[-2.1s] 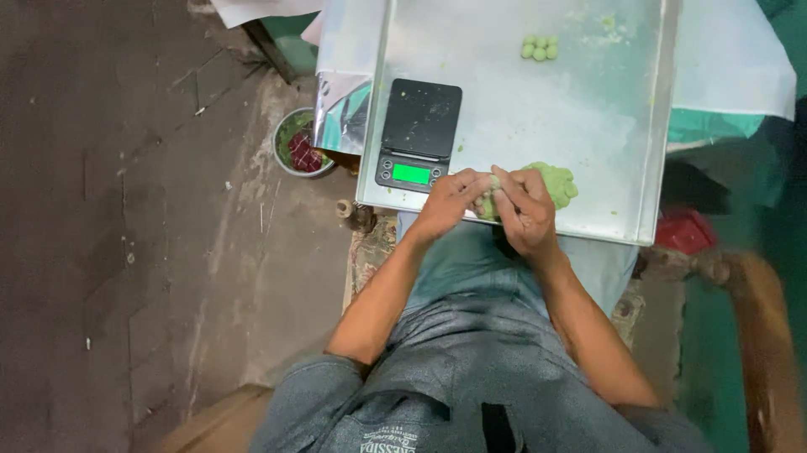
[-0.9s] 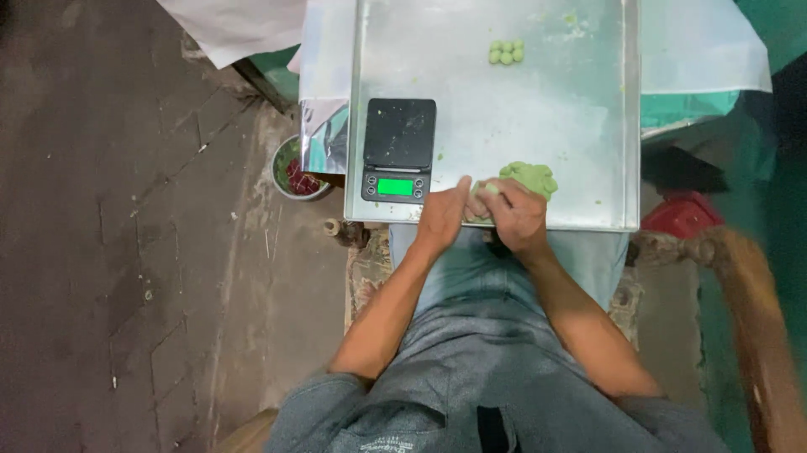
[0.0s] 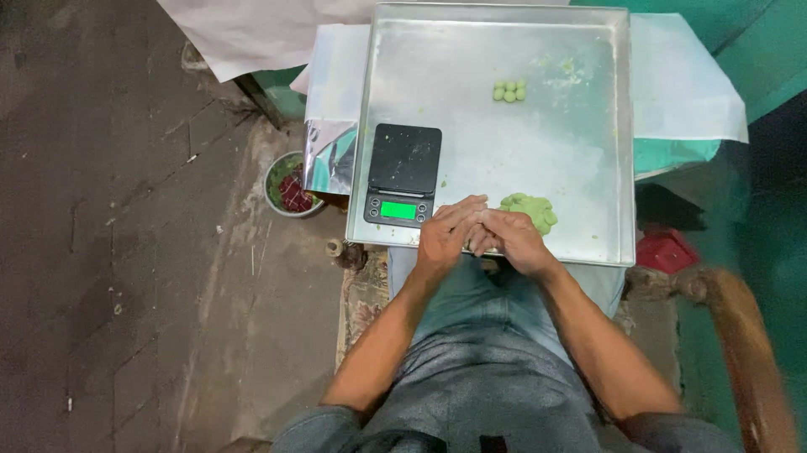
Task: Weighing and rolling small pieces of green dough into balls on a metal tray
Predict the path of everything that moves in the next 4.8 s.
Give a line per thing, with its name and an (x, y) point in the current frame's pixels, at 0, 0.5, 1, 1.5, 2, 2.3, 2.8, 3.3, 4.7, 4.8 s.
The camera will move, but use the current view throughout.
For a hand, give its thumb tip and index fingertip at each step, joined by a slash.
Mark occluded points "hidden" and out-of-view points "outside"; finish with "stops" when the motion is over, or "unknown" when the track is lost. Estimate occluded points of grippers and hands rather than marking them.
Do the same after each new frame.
small green dough ball: hidden hidden hidden (477, 220) (476, 216) (496, 202) (532, 178) (542, 164) stops
left hand: (476, 218)/(484, 208) (475, 224)/(478, 212) (483, 226)/(486, 203) (473, 223)/(482, 201) (476, 223)/(481, 204) (471, 224)/(482, 197) (469, 219)/(478, 194) (496, 240)/(484, 204) stops
right hand: (482, 213)/(472, 224) (474, 212)/(472, 229) (481, 206)/(477, 234) (477, 219)/(477, 226) (477, 215)/(474, 232) (484, 212)/(474, 207) (529, 174)/(519, 170) (535, 165)/(539, 151) (542, 163)/(537, 166) (544, 166)/(542, 155)

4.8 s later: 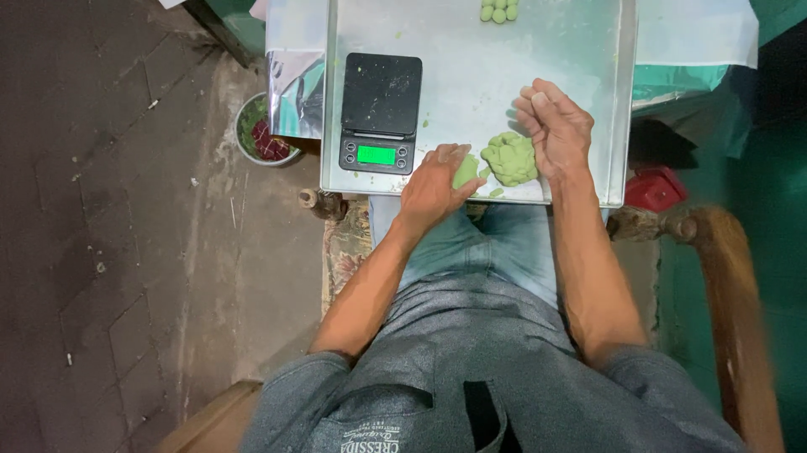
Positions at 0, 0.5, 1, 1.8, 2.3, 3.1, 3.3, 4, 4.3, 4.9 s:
small green dough ball: (538, 98) (543, 94) (550, 99) (554, 99) (562, 79) (537, 12) (529, 8) (497, 4) hidden hidden
oblong green dough piece: (465, 171) (465, 171) (450, 178) (413, 184) (406, 178) (398, 169) (393, 169) (387, 156) (376, 159) (424, 160)
left hand: (482, 181)/(467, 147) (482, 186)/(468, 147) (481, 184)/(465, 148) (444, 157)/(457, 159) (448, 160)/(460, 157) (447, 164)/(459, 156) (446, 165)/(458, 155) (444, 164)/(455, 155) (452, 166)/(455, 153) (466, 178)/(457, 141)
right hand: (537, 97)/(536, 85) (539, 95)/(542, 80) (548, 98)/(553, 81) (551, 102)/(560, 82) (572, 72)/(566, 57) (531, 16)/outside (523, 9)/outside (493, 5)/outside outside (461, 163)/(460, 145)

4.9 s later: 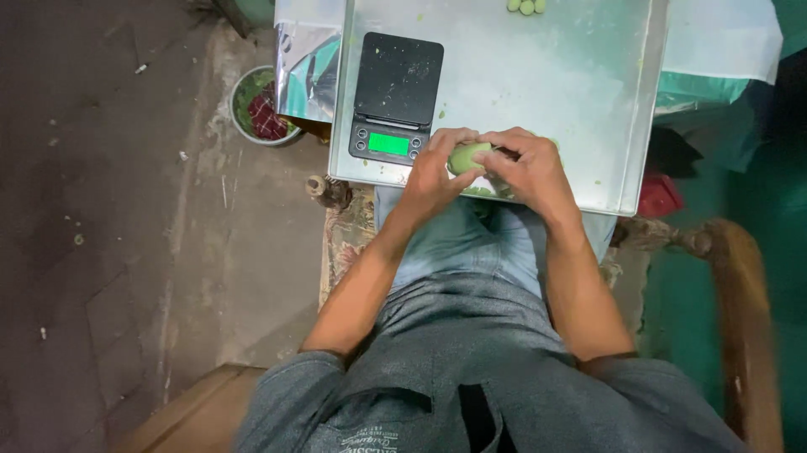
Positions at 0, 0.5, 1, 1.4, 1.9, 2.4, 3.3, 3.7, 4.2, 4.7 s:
oblong green dough piece: (468, 157) (501, 166) (517, 163) (557, 161) (545, 158) (622, 162) stops
small green dough piece: hidden hidden hidden (499, 149) outside (540, 147) (431, 79) (391, 55) (517, 137) (534, 155)
left hand: (481, 174)/(476, 135) (487, 165)/(485, 141) (481, 158)/(474, 142) (492, 161)/(487, 142) (487, 156)/(484, 132) (542, 167)/(542, 129) (398, 82)/(407, 75) (416, 65)/(392, 61) (519, 145)/(520, 129) (524, 159)/(521, 151)
right hand: (479, 159)/(479, 140) (484, 146)/(486, 140) (488, 141)/(491, 134) (495, 155)/(500, 139) (531, 9)/(550, 5) (543, 147)/(548, 141) outside outside (564, 176)/(562, 134) (545, 163)/(543, 148)

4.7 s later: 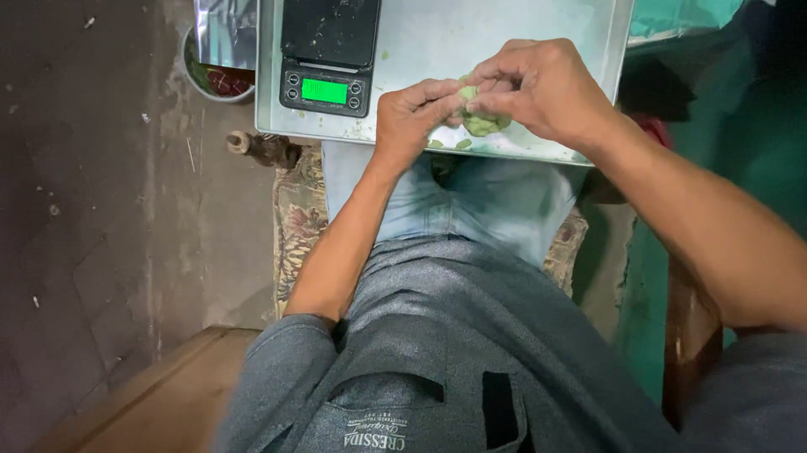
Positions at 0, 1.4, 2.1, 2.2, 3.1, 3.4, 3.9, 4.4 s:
small green dough piece: (467, 94) (481, 60) (476, 61) (472, 64) (476, 57) (483, 68) (482, 78) (480, 84)
left hand: (459, 100)/(458, 90) (582, 265)/(600, 259) (462, 68)/(462, 44) (457, 70)/(464, 46) (475, 80)/(472, 28) (474, 89)/(488, 41) (463, 85)/(477, 114) (469, 81)/(483, 97)
right hand: (473, 102)/(471, 85) (489, 75)/(491, 40) (480, 70)/(483, 44) (480, 72)/(482, 46) (480, 59)/(485, 49) (493, 71)/(489, 73) (480, 102)/(473, 53) (479, 103)/(473, 61)

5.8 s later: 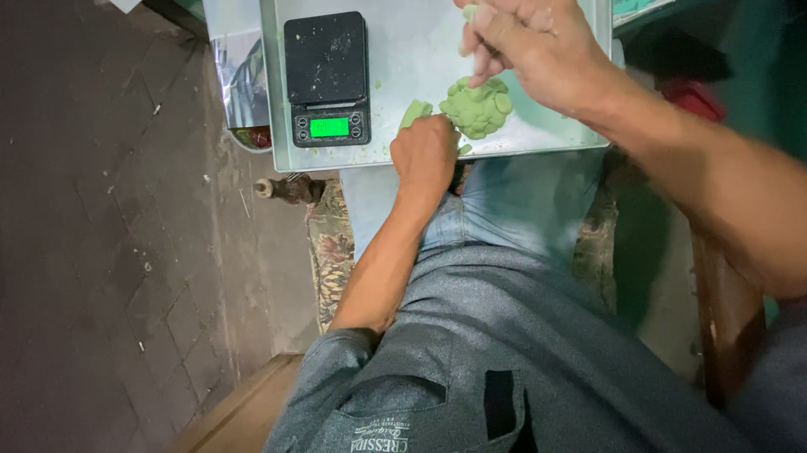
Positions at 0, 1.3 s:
small green dough piece: (470, 13) (498, 28)
left hand: (444, 135)/(441, 140) (457, 130)/(452, 122)
right hand: (475, 19)/(455, 17) (489, 10)/(483, 16)

